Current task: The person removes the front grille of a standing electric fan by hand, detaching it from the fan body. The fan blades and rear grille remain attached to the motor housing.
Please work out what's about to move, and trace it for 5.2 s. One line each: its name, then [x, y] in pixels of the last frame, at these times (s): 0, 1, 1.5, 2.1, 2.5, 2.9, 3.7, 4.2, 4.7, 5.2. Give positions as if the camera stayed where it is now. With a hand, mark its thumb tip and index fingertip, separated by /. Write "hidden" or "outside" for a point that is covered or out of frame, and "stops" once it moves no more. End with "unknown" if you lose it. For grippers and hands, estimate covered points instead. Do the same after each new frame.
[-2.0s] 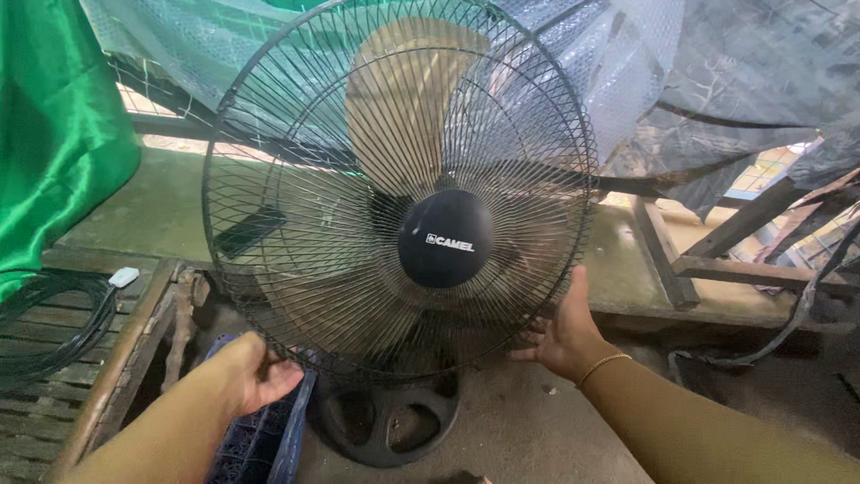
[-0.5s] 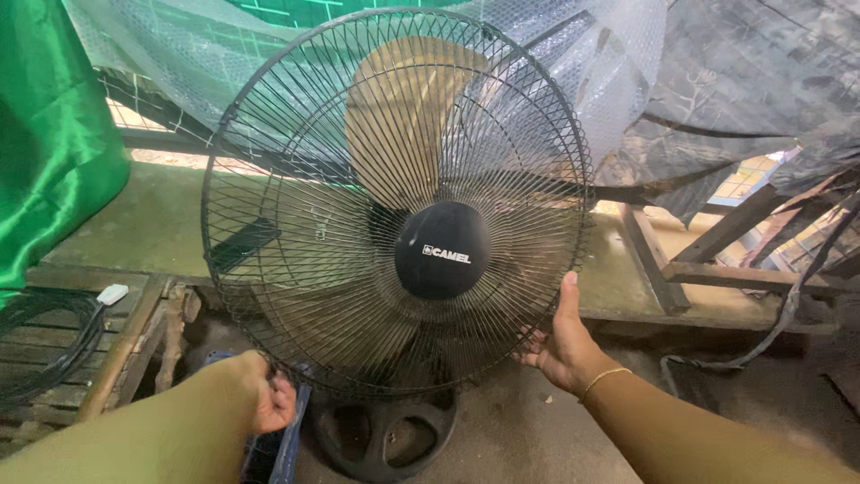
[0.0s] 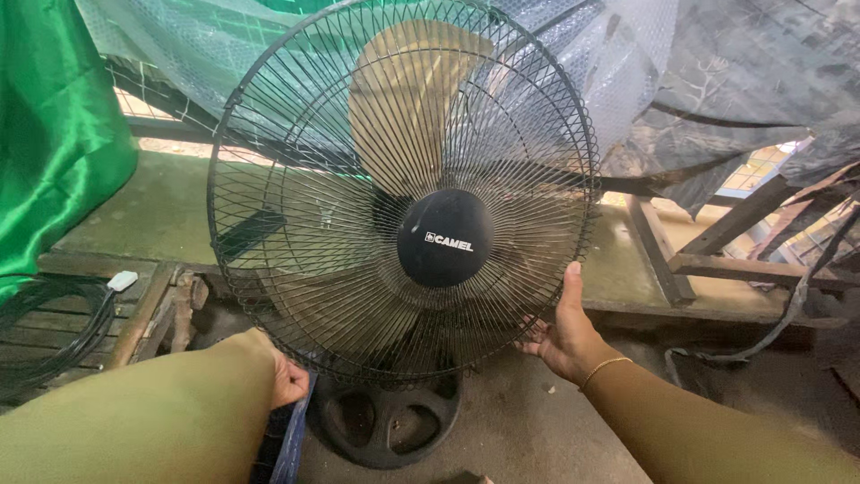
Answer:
black standing fan with wire grille: [423, 222] [455, 222] [460, 213] [458, 210] [458, 210] [459, 210] [447, 210] stops
left hand: [276, 350]/[275, 356] [314, 362]/[292, 344] [327, 348]/[248, 273] [320, 351]/[251, 268] [317, 354]/[245, 268] [314, 357]/[243, 270] [275, 264]/[241, 248] [294, 260]/[244, 246] [247, 107]/[254, 113] [256, 68]/[262, 93]
right hand: [577, 263]/[526, 283] [551, 320]/[503, 350] [526, 311]/[463, 335] [516, 313]/[455, 336] [517, 315]/[451, 334] [518, 319]/[451, 338] [576, 249]/[558, 265] [547, 249]/[556, 261] [542, 245]/[603, 233] [454, 103]/[453, 36]

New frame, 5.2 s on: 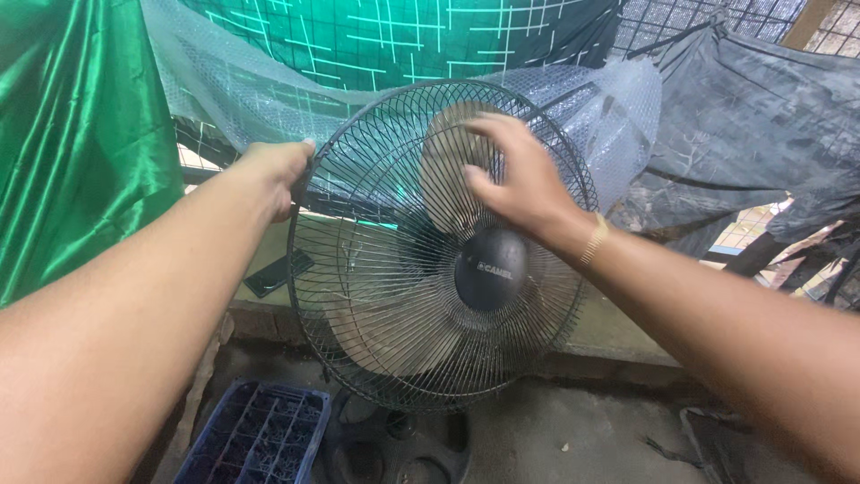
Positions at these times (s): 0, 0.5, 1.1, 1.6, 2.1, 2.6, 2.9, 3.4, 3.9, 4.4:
black standing fan with wire grille: [464, 258] [464, 259] [469, 260] [471, 258] [471, 257] [477, 258] [474, 252] stops
left hand: [314, 141]/[316, 159] [342, 127]/[344, 144] [340, 144]/[333, 185] [321, 180]/[328, 156] [326, 171]/[338, 149] [325, 183]/[324, 187] [338, 188]/[320, 183] [386, 187]/[332, 188] [397, 193]/[325, 184] [402, 196]/[326, 181]
right hand: [473, 174]/[473, 126] [369, 151]/[346, 124] [375, 164]/[354, 139] [377, 159]/[353, 138] [380, 160]/[354, 138] [351, 165]/[340, 157] [316, 181]/[341, 168] [330, 187]/[343, 170] [333, 185]/[354, 151] [323, 184]/[357, 150]

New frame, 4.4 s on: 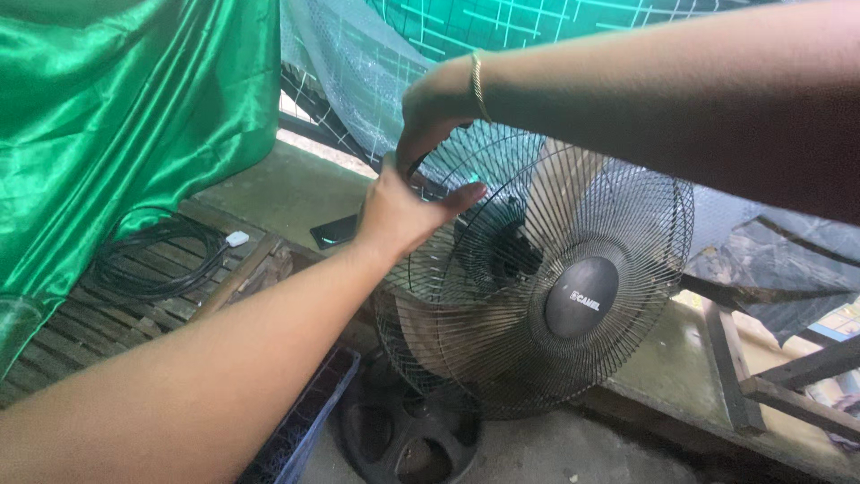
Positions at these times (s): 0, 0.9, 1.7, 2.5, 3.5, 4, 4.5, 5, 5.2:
black standing fan with wire grille: [546, 269] [540, 268] [538, 274] [539, 271] [504, 281] [501, 285] [527, 281] [528, 266] [528, 261]
left hand: [479, 193]/[403, 157] [473, 196]/[404, 168] [464, 196]/[405, 163] [438, 167]/[411, 154] [393, 112]/[384, 134] [421, 128]/[404, 163] [425, 117]/[419, 151] [437, 126]/[428, 156] [446, 132]/[428, 159]
right hand: [399, 160]/[442, 132] [398, 151]/[424, 140] [399, 160]/[425, 134] [647, 102]/[654, 93] [698, 191]/[692, 182] [678, 215]/[669, 254] [643, 218]/[704, 217] [464, 198]/[533, 96] [439, 226]/[514, 109]

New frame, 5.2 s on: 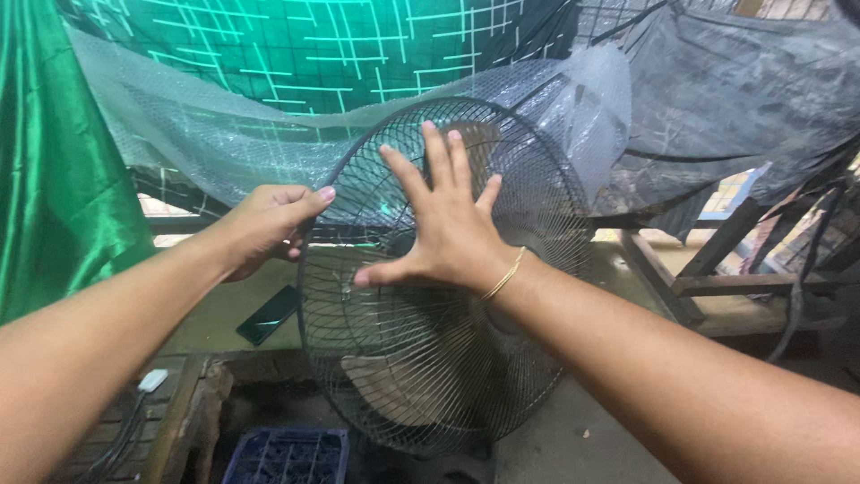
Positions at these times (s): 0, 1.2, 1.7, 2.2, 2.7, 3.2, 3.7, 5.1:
black standing fan with wire grille: [460, 282] [455, 277] [455, 286] [461, 287] [429, 297] [421, 301] [430, 297] [438, 292]
left hand: [332, 191]/[326, 222] [310, 207]/[318, 219] [301, 228]/[328, 177] [393, 135]/[384, 115] [461, 104]/[443, 101] [462, 108]/[448, 112] [473, 108]/[443, 116] [440, 152]/[391, 101]
right hand: [364, 289]/[388, 150] [364, 305]/[389, 153] [377, 291]/[412, 161] [560, 283]/[596, 262] [581, 344]/[562, 368] [532, 400]/[496, 432] [551, 366]/[497, 394] [582, 292]/[559, 319]

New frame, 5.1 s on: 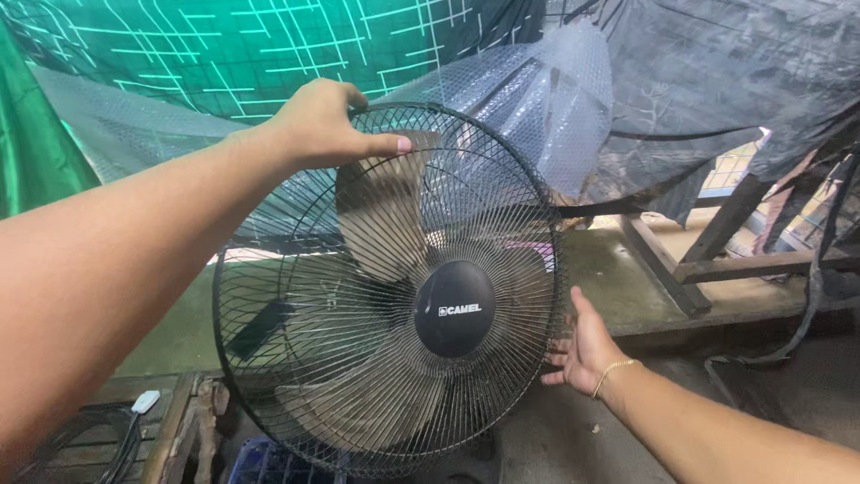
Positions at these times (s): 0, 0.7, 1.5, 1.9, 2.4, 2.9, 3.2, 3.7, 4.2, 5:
black standing fan with wire grille: [419, 298] [417, 294] [434, 294] [441, 300] [439, 296] [428, 311] [436, 304] [446, 282] [431, 312] [450, 292]
left hand: [400, 153]/[352, 104] [289, 119]/[301, 127] [244, 230]/[260, 233] [250, 229]/[269, 243] [247, 233]/[264, 248] [245, 225]/[256, 248] [245, 225]/[260, 244] [239, 232]/[257, 238] [241, 226]/[259, 236] [249, 229]/[268, 235]
right hand: [576, 287]/[558, 317] [584, 304]/[572, 327] [594, 286]/[547, 318] [595, 291]/[551, 325] [596, 280]/[540, 312] [583, 311]/[538, 343] [596, 303]/[550, 327] [603, 262]/[555, 294] [590, 328]/[546, 358] [608, 282]/[559, 306]

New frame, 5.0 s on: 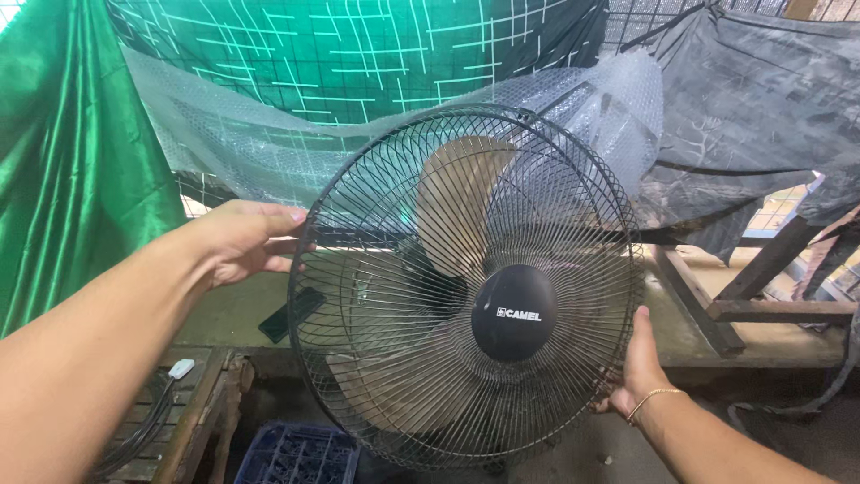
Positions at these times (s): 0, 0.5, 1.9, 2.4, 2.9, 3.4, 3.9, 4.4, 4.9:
black standing fan with wire grille: [484, 298] [472, 305] [466, 273] [401, 269] [399, 258] [400, 257] [396, 257] [397, 255] [409, 253]
left hand: [302, 216]/[318, 223] [302, 224]/[311, 236] [346, 231]/[354, 242] [337, 248]/[361, 250] [318, 239]/[357, 246] [346, 232]/[356, 259] [355, 226]/[341, 254] [346, 211]/[349, 243] [358, 214]/[362, 238]
right hand: [642, 307]/[587, 326] [611, 315]/[581, 351] [388, 159]/[367, 144] [403, 200]/[392, 181] [438, 201]/[419, 178] [424, 232]/[400, 180] [390, 233]/[368, 183] [380, 253]/[365, 183] [382, 255]/[369, 187]

